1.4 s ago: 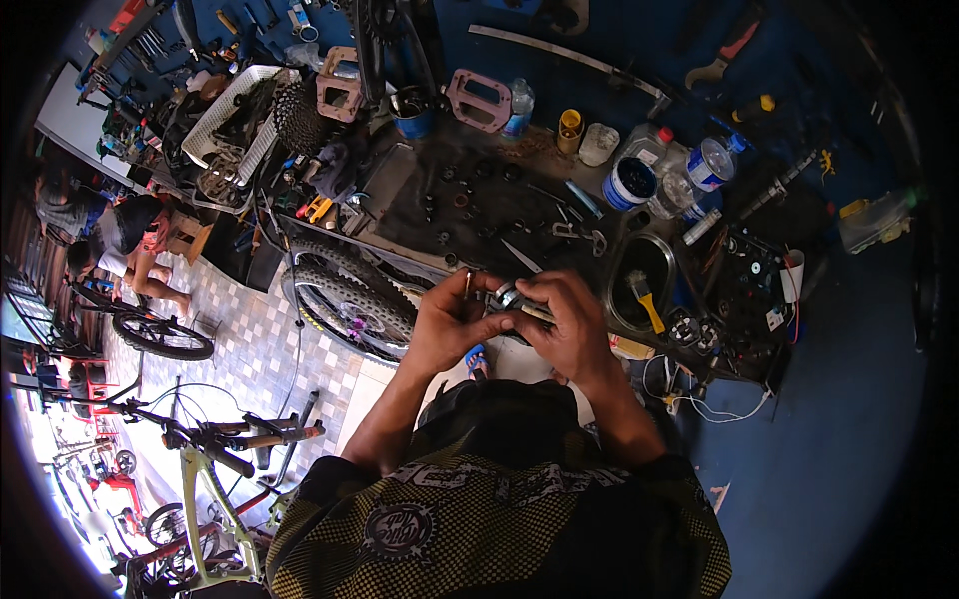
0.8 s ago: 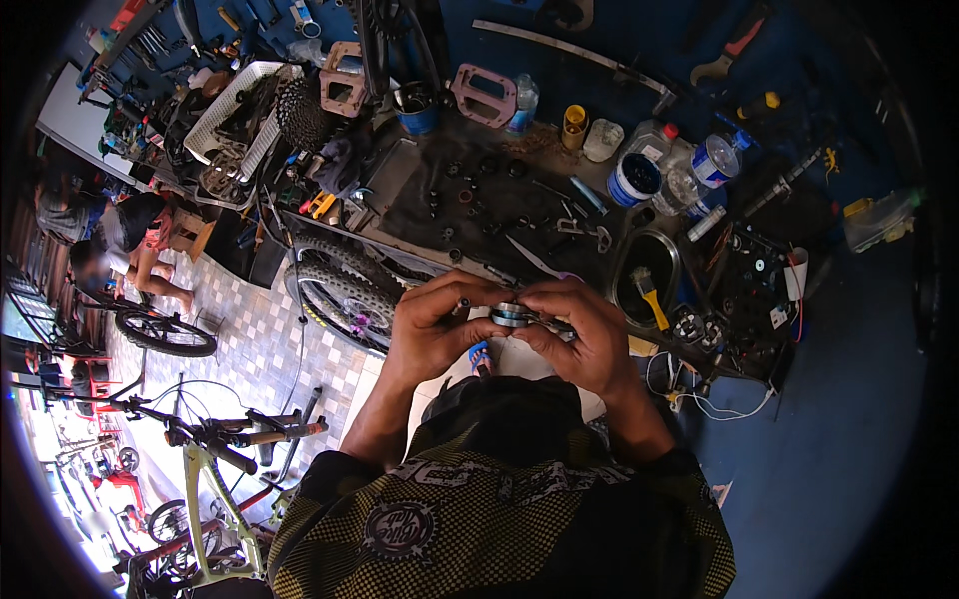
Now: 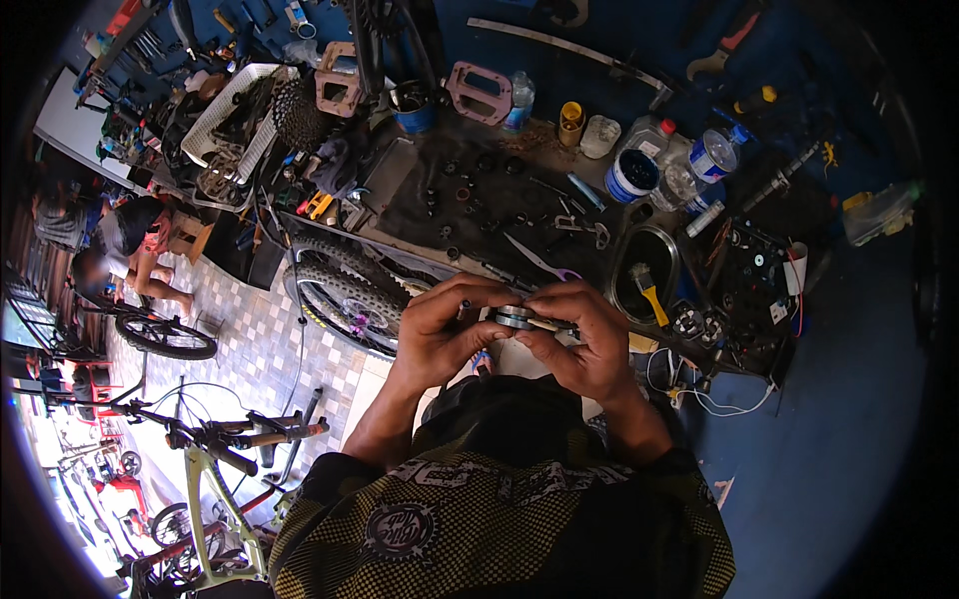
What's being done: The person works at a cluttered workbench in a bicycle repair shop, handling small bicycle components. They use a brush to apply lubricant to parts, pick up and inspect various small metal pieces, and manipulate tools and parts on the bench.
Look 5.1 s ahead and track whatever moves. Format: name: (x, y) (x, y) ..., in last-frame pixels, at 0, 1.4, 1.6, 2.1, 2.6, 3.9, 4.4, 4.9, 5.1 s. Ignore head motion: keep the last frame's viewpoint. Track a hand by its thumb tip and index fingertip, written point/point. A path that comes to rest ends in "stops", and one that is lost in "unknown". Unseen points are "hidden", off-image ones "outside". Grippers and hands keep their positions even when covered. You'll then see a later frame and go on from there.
round silver bearing assembly: (512, 317) (527, 307) (520, 309) (520, 315) (521, 316) (527, 295) (511, 293) (509, 279) (494, 280)
long metal bolt: (462, 311) (482, 293) (475, 287) (483, 288) (491, 286) (500, 272) (538, 273) (563, 280) (560, 282)
left hand: (513, 335)/(506, 300) (519, 335)/(523, 276) (513, 333)/(519, 278) (497, 332)/(520, 288) (498, 333)/(524, 292) (522, 314)/(531, 280) (528, 313)/(531, 282) (511, 301)/(508, 260) (514, 305)/(515, 268)
right hand: (517, 341)/(532, 305) (529, 331)/(536, 314) (523, 343)/(532, 286) (527, 335)/(532, 288) (526, 336)/(534, 292) (534, 298)/(539, 243) (568, 272)/(572, 261) (599, 288)/(603, 280) (594, 292)/(600, 283)

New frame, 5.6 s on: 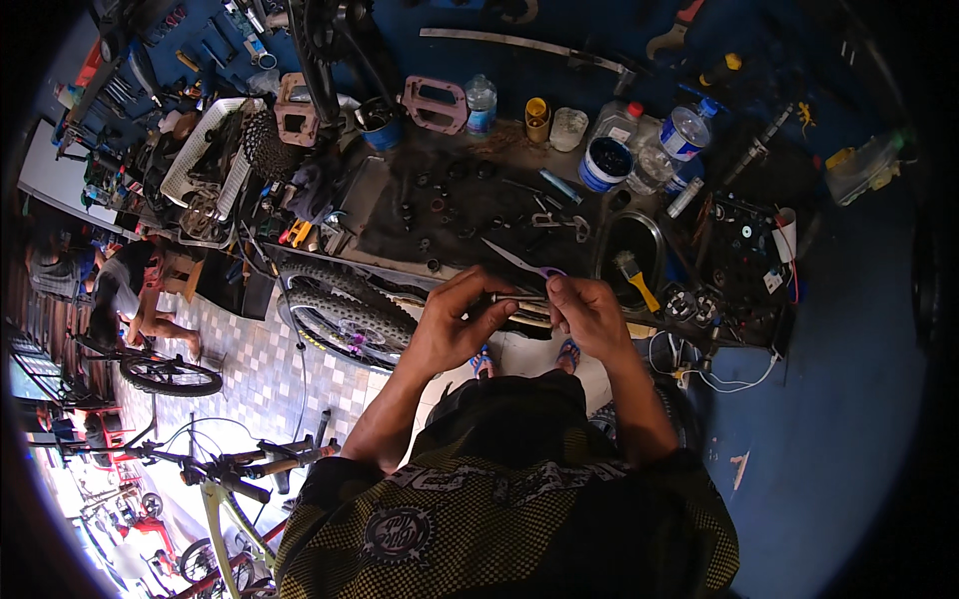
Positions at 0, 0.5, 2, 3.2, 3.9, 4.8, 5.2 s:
round silver bearing assembly: hidden hidden hidden hidden (492, 289) (526, 263) (526, 264)
long metal bolt: (520, 298) (512, 290) (509, 294) (514, 290) (478, 254) (511, 273) (511, 275)
left hand: (512, 308)/(508, 295) (503, 299)/(500, 288) (501, 297)/(497, 292) (496, 285)/(491, 303) (465, 262)/(482, 274) (499, 282)/(495, 283) (506, 281)/(502, 279)
right hand: (542, 297)/(545, 304) (541, 292)/(540, 287) (535, 303)/(536, 308) (533, 288)/(533, 282) (520, 293)/(522, 286) (535, 273)/(537, 263) (529, 282)/(536, 265)

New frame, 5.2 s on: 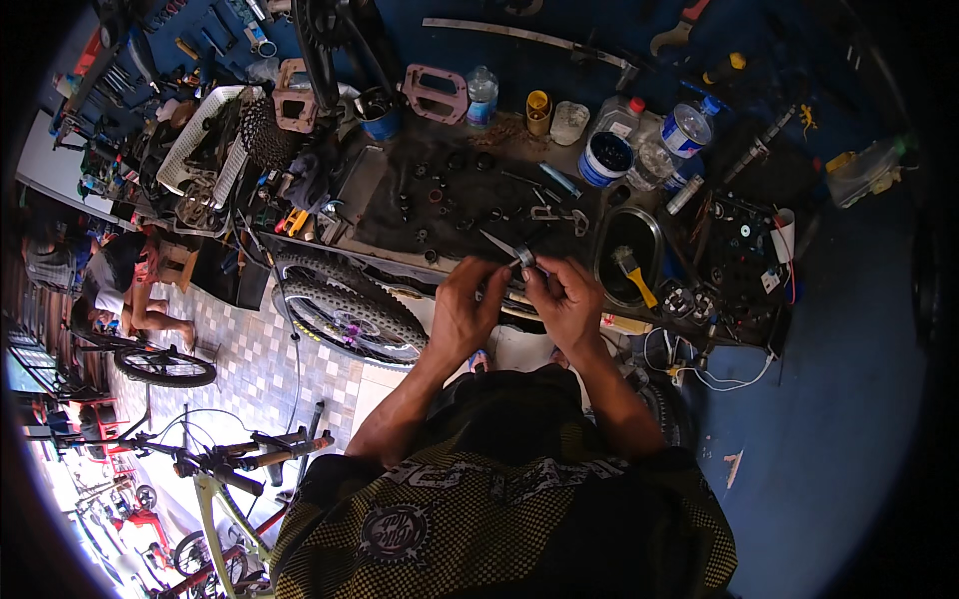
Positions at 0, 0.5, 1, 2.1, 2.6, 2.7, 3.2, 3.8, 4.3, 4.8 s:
round silver bearing assembly: (524, 256) (521, 283) (578, 282) (631, 304) (633, 310) (632, 310) (631, 310) (628, 314) (586, 317) (614, 305)
long metal bolt: (509, 267) (558, 276) (602, 284) (645, 297) (645, 302) (643, 302) (643, 304) (640, 305) (598, 309) (626, 299)
blue bearing press adapter: hidden hidden hidden (759, 240) hidden hidden hidden (717, 218) (712, 233) (719, 245)
blue bearing press adapter: hidden hidden hidden hidden hidden (762, 269) (762, 269) (762, 269) (762, 269) (748, 243)
left hand: (504, 273)/(500, 271) (502, 271)/(523, 270) (598, 291)/(595, 275) (649, 302)/(649, 293) (652, 307)/(651, 299) (649, 307)/(648, 299) (648, 307)/(648, 298) (647, 309)/(647, 298) (602, 313)/(602, 302) (631, 304)/(631, 294)
right hand: (527, 274)/(534, 257) (537, 282)/(537, 270) (620, 285)/(620, 282) (750, 249)/(744, 248) (733, 238)/(741, 230) (732, 237)/(739, 227) (728, 233)/(735, 227) (726, 221)/(720, 210) (715, 233)/(717, 228) (744, 245)/(754, 238)

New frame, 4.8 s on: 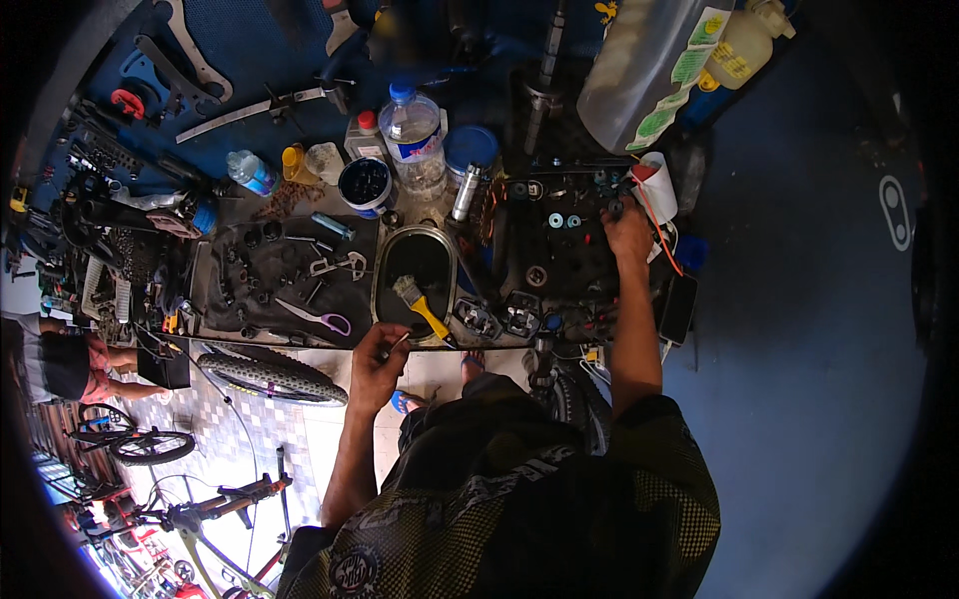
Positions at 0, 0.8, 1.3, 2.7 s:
round silver bearing assembly: (384, 350) (339, 363) hidden outside
long metal bolt: (400, 340) (334, 343) hidden outside
blue bearing press adapter: (614, 208) (395, 287) (276, 494) outside
left hand: (407, 343)/(406, 332) (304, 352)/(334, 328) (281, 503)/(278, 486) outside
right hand: (609, 212)/(624, 199) (409, 306)/(387, 271) (297, 490)/(271, 477) outside

